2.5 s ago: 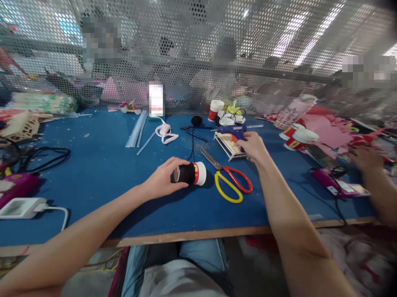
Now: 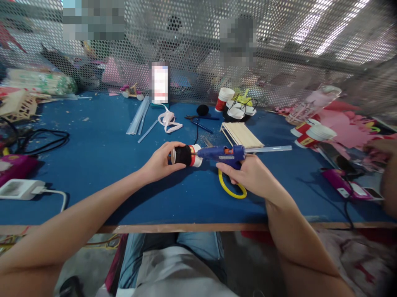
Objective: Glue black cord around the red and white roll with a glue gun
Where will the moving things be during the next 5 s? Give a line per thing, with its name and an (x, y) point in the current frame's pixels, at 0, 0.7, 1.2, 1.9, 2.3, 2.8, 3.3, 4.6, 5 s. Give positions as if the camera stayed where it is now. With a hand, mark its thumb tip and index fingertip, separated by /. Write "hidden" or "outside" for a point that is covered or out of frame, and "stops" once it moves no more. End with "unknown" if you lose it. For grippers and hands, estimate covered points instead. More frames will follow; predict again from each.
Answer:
red and white cup wrapped in black cord: (187, 155) (186, 155) (188, 157) (192, 163) (192, 163) (188, 157) (188, 158) (189, 159) (191, 161)
blue glue gun: (225, 154) (223, 156) (225, 154) (227, 151) (227, 151) (226, 155) (226, 155) (243, 125) (246, 132)
left hand: (184, 166)/(186, 147) (184, 165)/(185, 147) (183, 167)/(187, 149) (184, 170)/(193, 158) (184, 169)/(193, 158) (183, 168)/(187, 149) (184, 168)/(186, 149) (185, 170)/(189, 151) (186, 172)/(192, 154)
right hand: (218, 164)/(232, 175) (217, 166)/(235, 179) (219, 164)/(232, 175) (220, 161)/(236, 173) (220, 162)/(233, 171) (220, 165)/(231, 176) (219, 165)/(231, 175) (243, 128)/(249, 137) (218, 131)/(216, 142)

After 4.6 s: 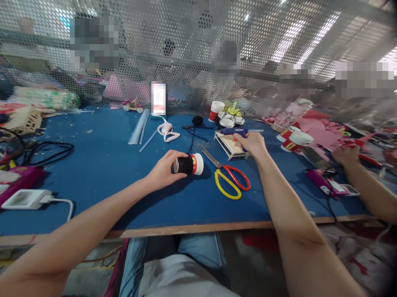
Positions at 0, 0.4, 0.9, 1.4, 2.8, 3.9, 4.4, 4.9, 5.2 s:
red and white cup wrapped in black cord: (189, 164) (191, 166) (196, 174) (195, 173) (199, 177) (199, 175) (192, 162) (194, 166) (196, 170)
black cord: (192, 142) (192, 142) (198, 151) (206, 152) (198, 152) (199, 151) (194, 141) (196, 143) (200, 150)
left hand: (185, 175)/(188, 157) (186, 176)/(191, 159) (190, 184)/(196, 165) (193, 180)/(191, 164) (193, 187)/(199, 167) (192, 185)/(198, 167) (189, 173)/(189, 155) (191, 173)/(191, 156) (195, 172)/(192, 161)
right hand: (235, 135)/(241, 143) (213, 139)/(211, 148) (193, 152)/(193, 155) (204, 143)/(209, 149) (194, 157)/(203, 161) (194, 155)/(201, 159) (197, 155)/(201, 160) (203, 146)/(198, 147) (199, 145)/(195, 142)

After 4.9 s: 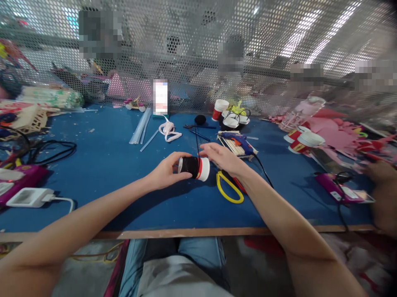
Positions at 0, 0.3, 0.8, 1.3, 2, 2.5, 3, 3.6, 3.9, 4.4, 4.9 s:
red and white cup wrapped in black cord: (194, 167) (196, 172) (200, 171) (193, 165) (191, 159) (189, 158) stops
blue glue gun: (239, 139) (239, 139) (239, 139) (239, 139) (236, 127) (221, 153) (219, 156) stops
black cord: (197, 144) (201, 151) (194, 146) (190, 139) stops
left hand: (191, 175)/(191, 157) (195, 174)/(193, 162) (197, 179)/(199, 159) (190, 172)/(194, 156) (188, 168)/(191, 152) (185, 166)/(188, 151) (185, 166)/(188, 151) (186, 167)/(188, 150) (186, 168)/(188, 152) (185, 167)/(188, 150) (185, 165)/(185, 149)
right hand: (204, 147)/(200, 148) (200, 146)/(196, 143) (194, 150)/(189, 148) (244, 136)/(243, 135) (233, 141)/(234, 139) (214, 163)/(215, 164) (214, 165)/(212, 167) (215, 164)/(214, 165) (215, 162)/(213, 164) (216, 163)/(214, 166) (215, 164)/(214, 168)

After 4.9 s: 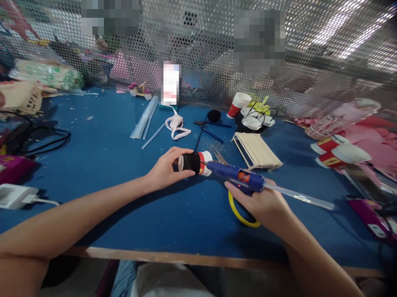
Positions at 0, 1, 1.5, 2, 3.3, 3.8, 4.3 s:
red and white cup wrapped in black cord: (195, 163) (195, 165) (197, 170) (200, 173) (196, 165) (198, 170) (199, 172)
blue glue gun: (239, 176) (238, 177) (238, 174) (238, 174) hidden (266, 151) (266, 151)
black cord: (200, 139) (200, 139) (200, 139) (200, 139) (200, 139) (200, 139) (208, 150)
left hand: (193, 173)/(194, 153) (193, 172)/(192, 155) (194, 181)/(197, 159) (194, 185)/(200, 163) (191, 176)/(194, 155) (191, 179)/(198, 161) (193, 183)/(198, 157)

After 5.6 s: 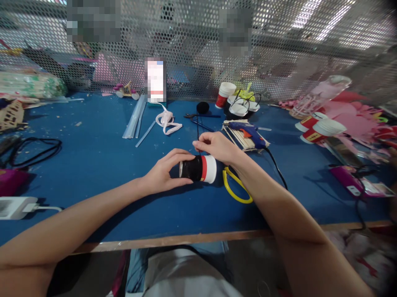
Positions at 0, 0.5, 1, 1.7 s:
red and white cup wrapped in black cord: (198, 168) (199, 167) (199, 167) (194, 158)
black cord: (198, 143) (198, 141) (197, 140) (198, 131)
left hand: (191, 182)/(196, 159) (191, 181)/(196, 161) (190, 181)/(197, 162) (190, 174)/(188, 147)
right hand: (193, 143)/(199, 150) (193, 146)/(202, 152) (193, 146)/(201, 154) (201, 152)/(207, 160)

